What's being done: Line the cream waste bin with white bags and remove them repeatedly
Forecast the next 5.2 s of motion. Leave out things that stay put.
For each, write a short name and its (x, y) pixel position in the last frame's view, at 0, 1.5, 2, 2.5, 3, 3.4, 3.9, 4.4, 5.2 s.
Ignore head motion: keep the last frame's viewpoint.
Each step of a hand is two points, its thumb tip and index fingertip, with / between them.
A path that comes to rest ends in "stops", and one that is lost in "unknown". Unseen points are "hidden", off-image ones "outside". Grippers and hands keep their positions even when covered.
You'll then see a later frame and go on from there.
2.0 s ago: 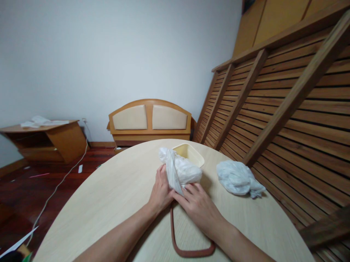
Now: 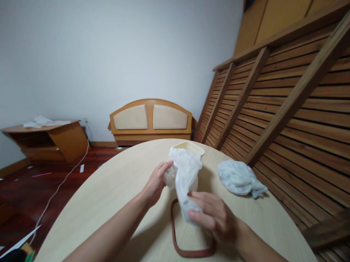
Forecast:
thin white plastic bag: (185, 178) (190, 189) (181, 181) (138, 169) (145, 166) stops
white plastic bag with dark print: (240, 178) (240, 178) (240, 178) (237, 177) (231, 172) (210, 193) (188, 220) (185, 212) (183, 212)
left hand: (172, 161)/(173, 167) (195, 190)/(196, 184) (174, 179)/(180, 167) (141, 170)/(142, 161) (162, 165)/(159, 154) (198, 200)/(201, 171) (176, 198)/(187, 193) (191, 196)/(192, 182) (188, 183)/(189, 175)
right hand: (197, 217)/(187, 213) (188, 199)/(190, 182) (209, 175)/(208, 166) (229, 170)/(245, 164) (231, 164)/(234, 160) (209, 200)/(208, 187) (200, 203)/(192, 189) (199, 193)/(199, 192) (198, 189)/(196, 189)

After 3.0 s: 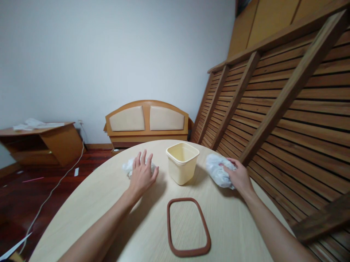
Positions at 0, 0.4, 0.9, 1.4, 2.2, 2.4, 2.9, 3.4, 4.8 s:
white plastic bag with dark print: (221, 171) (194, 190) (176, 217) (173, 210) (171, 209) (169, 205) (171, 207) (179, 208) (181, 209)
left hand: (157, 166)/(154, 155) (187, 198)/(190, 171) (168, 197)/(180, 192) (182, 195)/(183, 181) (180, 182)/(181, 175) (176, 177)/(179, 174) (180, 185)/(179, 183) (178, 174)/(182, 168) (181, 171)/(176, 177)
right hand: (222, 164)/(225, 159) (199, 198)/(197, 185) (191, 201)/(184, 188) (190, 192)/(190, 190) (189, 188)/(187, 188) (188, 190)/(190, 191) (188, 185)/(197, 184) (202, 174)/(198, 164) (200, 182)/(198, 180)

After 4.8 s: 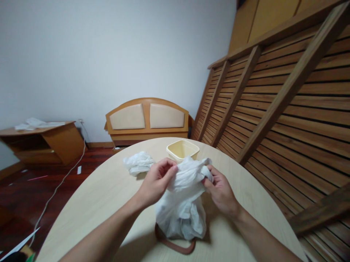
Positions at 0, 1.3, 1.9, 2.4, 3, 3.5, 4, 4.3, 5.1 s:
cream plastic waste bin: (183, 153) (183, 153) (183, 153) (183, 153) (183, 153) (183, 153) (183, 153) (185, 170) (185, 177)
white plastic bag with dark print: (182, 199) (173, 189) (171, 174) (164, 189) (197, 144) (196, 133) (195, 141) (195, 144) (193, 147)
left hand: (181, 166)/(177, 172) (175, 150)/(173, 142) (170, 151)/(169, 149) (174, 150)/(172, 152) (177, 156)/(168, 139) (175, 144)/(160, 126) (176, 145)/(177, 145) (172, 146)/(176, 145) (182, 162)/(181, 149)
right hand: (199, 176)/(198, 175) (173, 162)/(170, 143) (181, 153)/(184, 134) (163, 176)/(162, 164) (204, 135)/(205, 129) (197, 135)/(198, 127) (182, 158)/(183, 142) (180, 167)/(178, 147) (182, 165)/(180, 147)

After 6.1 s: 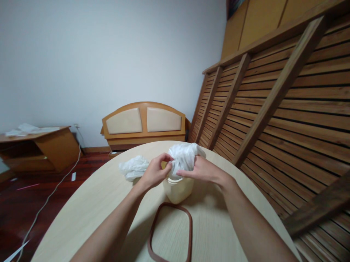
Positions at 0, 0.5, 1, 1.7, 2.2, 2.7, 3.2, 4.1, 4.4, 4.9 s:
cream plastic waste bin: (179, 186) (182, 184) (178, 163) (178, 163) (178, 163) (178, 163) (178, 163) (178, 163) (180, 187) (177, 188)
white plastic bag with dark print: (184, 158) (186, 157) (180, 157) (181, 156) (195, 193) (197, 207) (196, 188) (184, 179) (184, 181) (180, 186)
left hand: (172, 163)/(173, 162) (179, 163)/(175, 157) (175, 156)/(172, 150) (153, 143)/(157, 136) (179, 195)/(176, 183) (180, 193)/(174, 185) (155, 156)/(155, 158) (170, 162)/(161, 147) (178, 191)/(156, 156) (169, 208)/(153, 164)
right hand: (176, 173)/(173, 155) (178, 164)/(177, 163) (184, 152)/(182, 145) (202, 165)/(199, 160) (227, 166)/(215, 163) (197, 197)/(189, 182) (207, 164)/(206, 163) (195, 150)/(188, 148) (197, 180)/(185, 156) (193, 197)/(192, 162)

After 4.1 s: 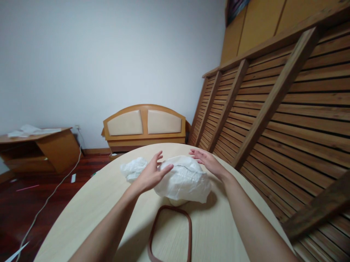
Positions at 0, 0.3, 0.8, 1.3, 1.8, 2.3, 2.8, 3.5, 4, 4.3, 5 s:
cream plastic waste bin: (180, 182) (180, 185) (179, 186) (185, 192) (185, 190) (184, 188) (183, 185) (184, 186) (185, 187) (182, 183) (179, 180)
white plastic bag with dark print: (184, 180) (184, 182) (180, 187) (186, 195) (187, 193) (186, 192) (185, 189) (187, 191) (188, 191) (184, 188) (179, 183)
brown bin rim ring: (171, 236) (171, 236) (171, 236) (171, 236) (171, 236) (171, 236) (171, 236) (171, 236) (171, 236) (171, 236) (161, 238)
left hand: (171, 164)/(162, 150) (179, 191)/(158, 158) (170, 206)/(155, 166) (180, 211)/(171, 171) (183, 211)/(162, 169) (180, 206)/(174, 174) (181, 195)/(165, 166) (176, 193)/(164, 167) (180, 196)/(167, 168) (181, 197)/(174, 174) (174, 194)/(165, 171)
right hand: (194, 153)/(188, 151) (196, 181)/(185, 159) (192, 197)/(192, 164) (194, 207)/(186, 183) (201, 200)/(194, 165) (189, 206)/(183, 185) (185, 194)/(185, 175) (203, 168)/(200, 171) (206, 173)/(203, 159) (183, 194)/(189, 168) (178, 213)/(185, 214)

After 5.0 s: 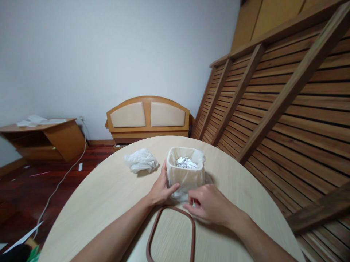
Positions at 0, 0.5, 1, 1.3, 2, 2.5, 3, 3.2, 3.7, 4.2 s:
cream plastic waste bin: (185, 172) (185, 172) (184, 173) (183, 176) (176, 182) stops
white plastic bag with dark print: (186, 175) (185, 176) (188, 180) (185, 182) (180, 191) (180, 192) (179, 191) stops
brown bin rim ring: (172, 236) (174, 218) (170, 167) (163, 156) (169, 158) (168, 164) (165, 165) (165, 170) (164, 175) (182, 203)
left hand: (180, 186)/(170, 162) (164, 166)/(167, 167) (164, 156)/(161, 155) (157, 149)/(154, 149) (160, 152)/(160, 152) (160, 152)/(160, 153) (159, 151)/(159, 153) (160, 154)/(160, 155) (159, 152)/(162, 154) (185, 185)/(186, 180)
right hand: (185, 206)/(192, 207) (188, 193)/(188, 197) (203, 170)/(199, 163) (196, 177)/(191, 174) (193, 183)/(191, 178) (195, 182)/(194, 179) (193, 182)/(189, 172) (193, 183)/(189, 172) (196, 182)/(190, 170) (196, 187)/(190, 179)

